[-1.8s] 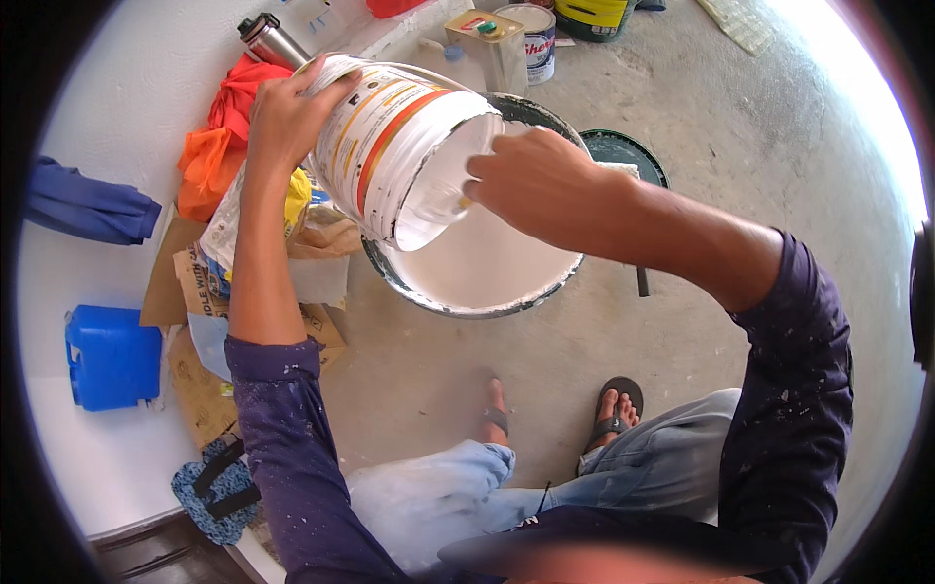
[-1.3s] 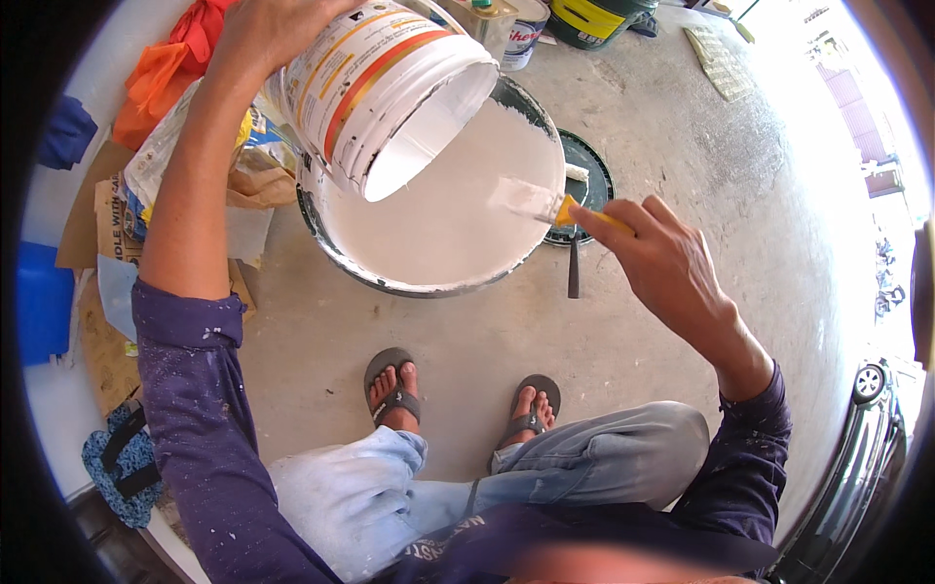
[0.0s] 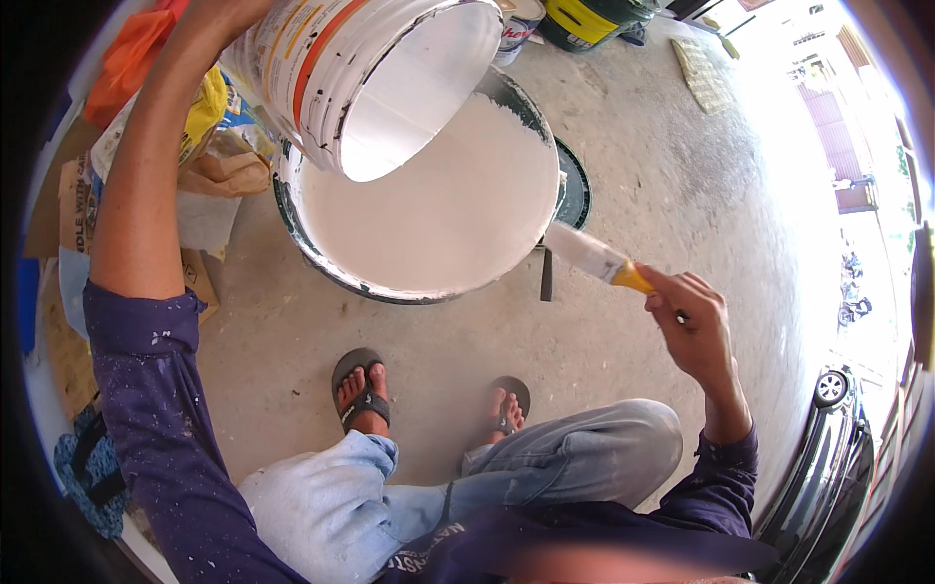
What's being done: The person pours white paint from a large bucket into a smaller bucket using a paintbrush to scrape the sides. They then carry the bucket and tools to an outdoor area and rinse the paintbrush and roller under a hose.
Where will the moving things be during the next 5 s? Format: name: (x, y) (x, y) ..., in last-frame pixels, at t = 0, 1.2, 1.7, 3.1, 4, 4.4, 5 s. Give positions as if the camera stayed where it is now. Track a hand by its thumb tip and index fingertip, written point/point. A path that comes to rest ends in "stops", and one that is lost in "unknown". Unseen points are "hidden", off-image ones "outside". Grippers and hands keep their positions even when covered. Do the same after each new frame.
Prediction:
small white paint bucket: (365, 76) (323, 78) (304, 85) (367, 74) (329, 74) (352, 82) (322, 81)
yellow-handled paintbrush: (614, 269) (598, 209) hidden (571, 261) (484, 196) (439, 166) (592, 223)
right hand: (651, 294)/(640, 269) (636, 231)/(621, 213) (301, 57)/(299, 32) (616, 301)/(600, 276) (314, 62)/(307, 48) (496, 189)/(483, 178) (632, 257)/(623, 233)

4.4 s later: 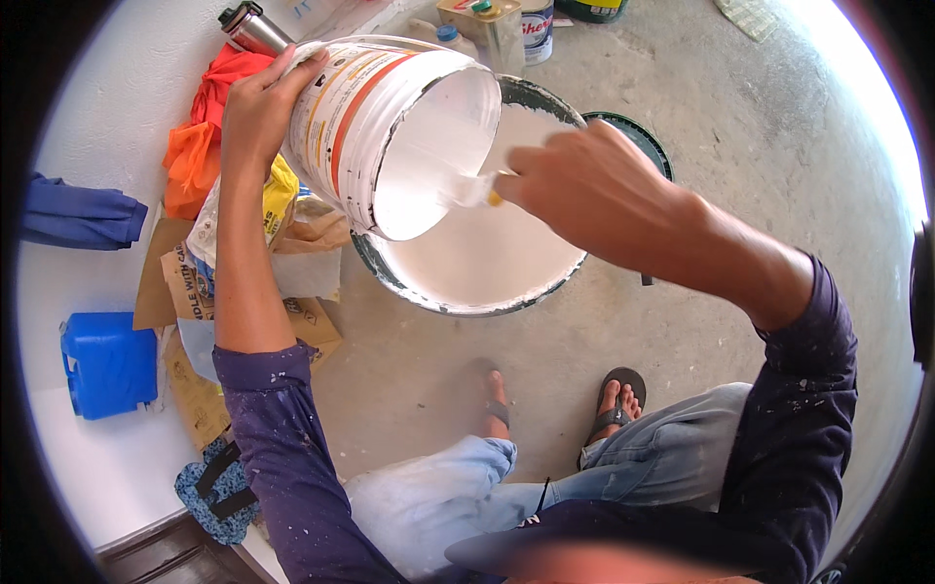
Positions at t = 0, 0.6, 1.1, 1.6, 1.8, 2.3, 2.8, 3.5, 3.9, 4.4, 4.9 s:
small white paint bucket: (390, 136) (365, 144) (364, 142) (369, 142) (352, 137) (316, 127) (299, 163) (327, 161) (345, 148) (349, 160) (361, 131)
yellow-handled paintbrush: (482, 190) (631, 206) (585, 201) (541, 198) (602, 229) hidden hidden hidden hidden (313, 178) (525, 192)
left hand: (319, 60)/(292, 51) (283, 71)/(283, 86) (300, 63)/(291, 86) (295, 64)/(293, 91) (264, 84)/(274, 108) (256, 86)/(278, 96) (234, 108)/(258, 109) (247, 101)/(265, 104) (267, 80)/(281, 98) (274, 75)/(281, 92) (264, 81)/(278, 102)
right hand: (540, 196)/(526, 189) (683, 231)/(664, 209) (336, 145)/(318, 130) (597, 207)/(573, 193) (651, 250)/(632, 230) (394, 121)/(388, 119) (289, 168)/(280, 162) (322, 150)/(315, 144) (334, 137)/(323, 126) (315, 167)/(314, 177) (591, 178)/(563, 187)

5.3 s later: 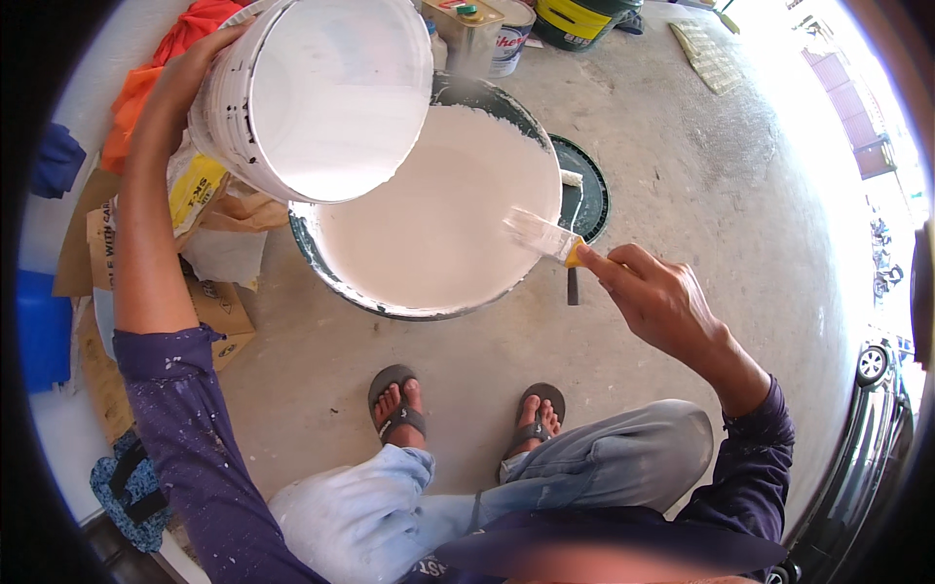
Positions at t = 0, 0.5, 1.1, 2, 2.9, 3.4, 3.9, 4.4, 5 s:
small white paint bucket: (317, 96) (319, 102) (311, 96) (306, 85) (288, 91) (279, 99) (139, 311) (299, 378) (586, 333)
yellow-handled paintbrush: (564, 247) (625, 274) (618, 251) (464, 165) (584, 283) (579, 284) (606, 248) (610, 233) (694, 314)
small paint roller with black handle: (574, 231) (574, 231) (574, 231) (574, 231) (574, 231) (574, 231) (574, 231) (664, 209) (789, 306)
left hand: (233, 28)/(246, 42) (226, 36)/(240, 37) (226, 35)/(235, 55) (220, 47)/(227, 75) (188, 68)/(202, 71) (186, 80)/(197, 76) (176, 197)/(187, 185) (256, 322)/(264, 312) (502, 339)/(510, 325)
right hand: (605, 282)/(583, 248) (669, 301)/(647, 274) (657, 284)/(641, 247) (513, 206)/(489, 169) (630, 315)/(603, 295) (608, 312)/(599, 282) (583, 272)/(590, 276) (583, 255)/(595, 249) (664, 322)/(678, 312)

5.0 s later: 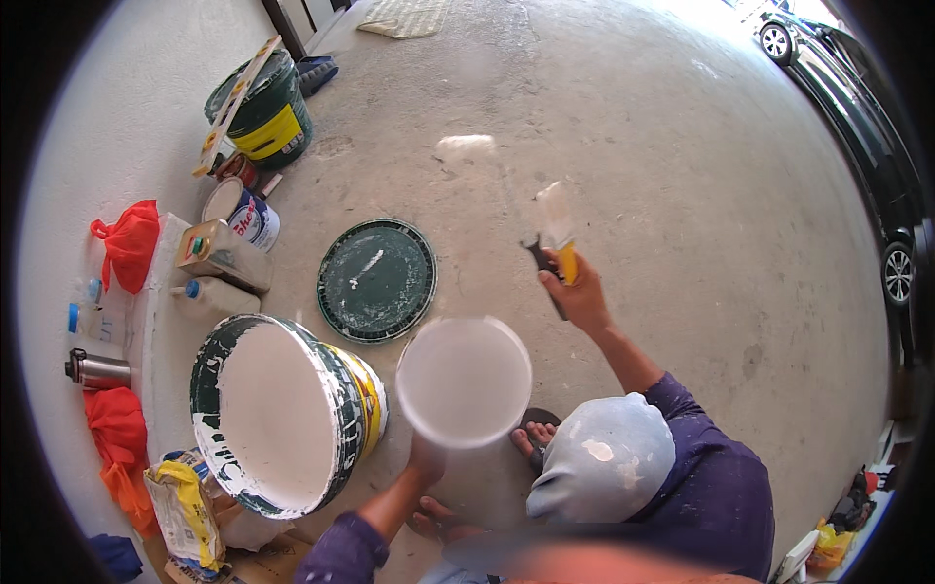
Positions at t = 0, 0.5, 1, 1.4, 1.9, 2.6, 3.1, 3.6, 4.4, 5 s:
small white paint bucket: (463, 383) (508, 306) (508, 306) (508, 306) (508, 306) (508, 306) (508, 306) (508, 306) (495, 305) hidden
yellow-handled paintbrush: (561, 238) (642, 226) (633, 230) (636, 223) (632, 229) (630, 219) (628, 226) (625, 222) (688, 255) (855, 71)
small paint roller with black handle: (514, 222) (596, 193) (585, 210) (588, 204) (585, 197) (580, 197) (568, 206) (568, 216) (623, 212) hidden
dark green bucket lid: (377, 280) (377, 280) (376, 279) (349, 243) (182, 216) (247, 415) (255, 412) (246, 408) (206, 390) (206, 390)
left hand: (446, 420)/(446, 401) (415, 334)/(430, 335) (386, 320)/(391, 332) (366, 228)/(360, 235) (212, 269)/(183, 252) (317, 517)/(305, 503) (298, 529)/(285, 510) (293, 524)/(275, 497) (460, 340)/(466, 348) (492, 26)/(513, 141)
right hand: (542, 277)/(547, 253) (608, 238)/(619, 227) (604, 239)/(609, 229) (605, 235)/(607, 229) (601, 238)/(606, 229) (597, 230)/(605, 220) (591, 237)/(601, 229) (587, 242)/(599, 232) (651, 277)/(658, 266) unknown

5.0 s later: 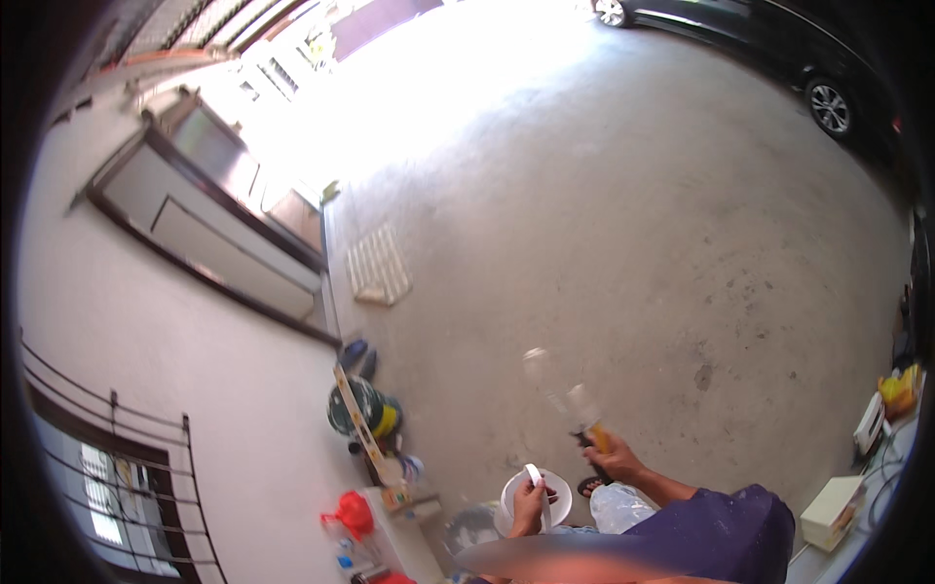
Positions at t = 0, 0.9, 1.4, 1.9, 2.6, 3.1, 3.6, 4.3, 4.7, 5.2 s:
small white paint bucket: (535, 499) (546, 296) (634, 154) (583, 102) (588, 60) (561, 31) (551, 12) (559, 8) (557, 4) outside
yellow-handled paintbrush: (593, 426) (607, 233) (680, 108) (625, 81) (608, 60) (578, 25) (556, 15) (570, 6) (565, 6) outside
small paint roller with black handle: (567, 413) (564, 150) (655, 106) (614, 77) (598, 61) (568, 25) (548, 15) (565, 6) (560, 5) outside
left hand: (542, 478)/(545, 475) (481, 171)/(487, 168) outside (525, 9)/(526, 14) (493, 194)/(493, 203) (496, 99)/(495, 101) (497, 82)/(495, 85) (510, 33)/(508, 35) (520, 42)/(519, 43) (529, 45)/(528, 48)
right hand: (587, 450)/(585, 441) (583, 246)/(589, 236) (668, 150)/(672, 145) (613, 96)/(619, 93) (601, 67)/(607, 67) (572, 31)/(577, 31) (554, 19)/(556, 18) (566, 10)/(569, 9) (562, 8)/(565, 8) (557, 1)/(559, 1)

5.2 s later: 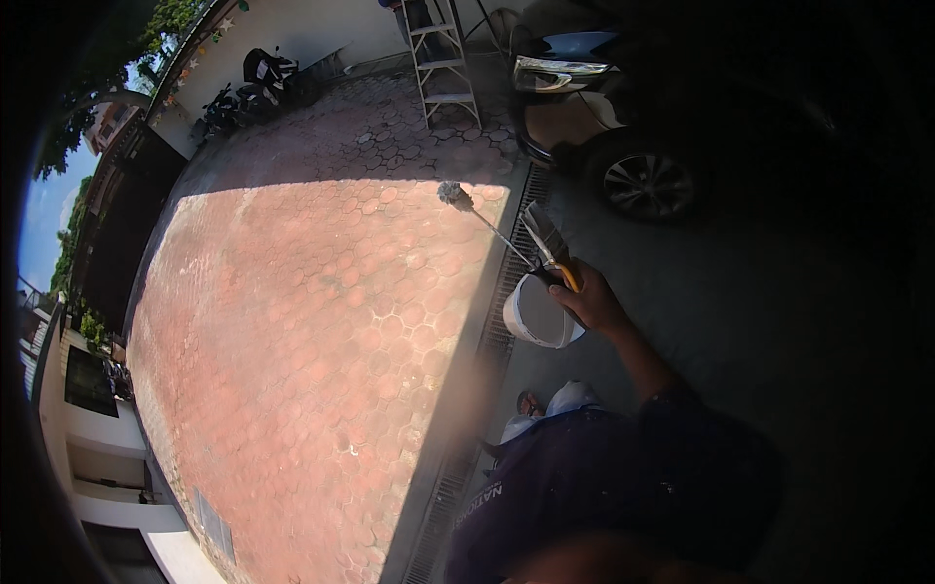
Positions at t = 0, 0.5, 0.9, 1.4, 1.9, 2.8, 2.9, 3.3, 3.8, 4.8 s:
small white paint bucket: (542, 310) (452, 153) (425, 69) (437, 48) (447, 15) (446, 11) (449, 11) (467, 14) (463, 22) (462, 12)
yellow-handled paintbrush: (555, 251) (450, 113) (450, 40) (460, 17) outside outside outside outside (494, 5) outside
small paint roller with black handle: (507, 241) (420, 113) (429, 43) (449, 22) outside outside outside outside (493, 8) (481, 2)
aluminium stepladder: (443, 61) (443, 61) (443, 61) (443, 61) (443, 61) (453, 29) (450, 29) (429, 33) (382, 27) (335, 20)
left hand: (460, 488)/(461, 491) (306, 264)/(305, 264) (379, 281)/(381, 289) (353, 68)/(357, 71) (400, 11)/(409, 10) outside outside outside outside outside
right hand: (555, 290)/(554, 271) (446, 134)/(451, 127) (437, 59)/(444, 52) (448, 30)/(456, 28) (458, 1)/(466, 0) outside outside (473, 5)/(483, 3) (480, 12)/(490, 12) (475, 4)/(482, 5)

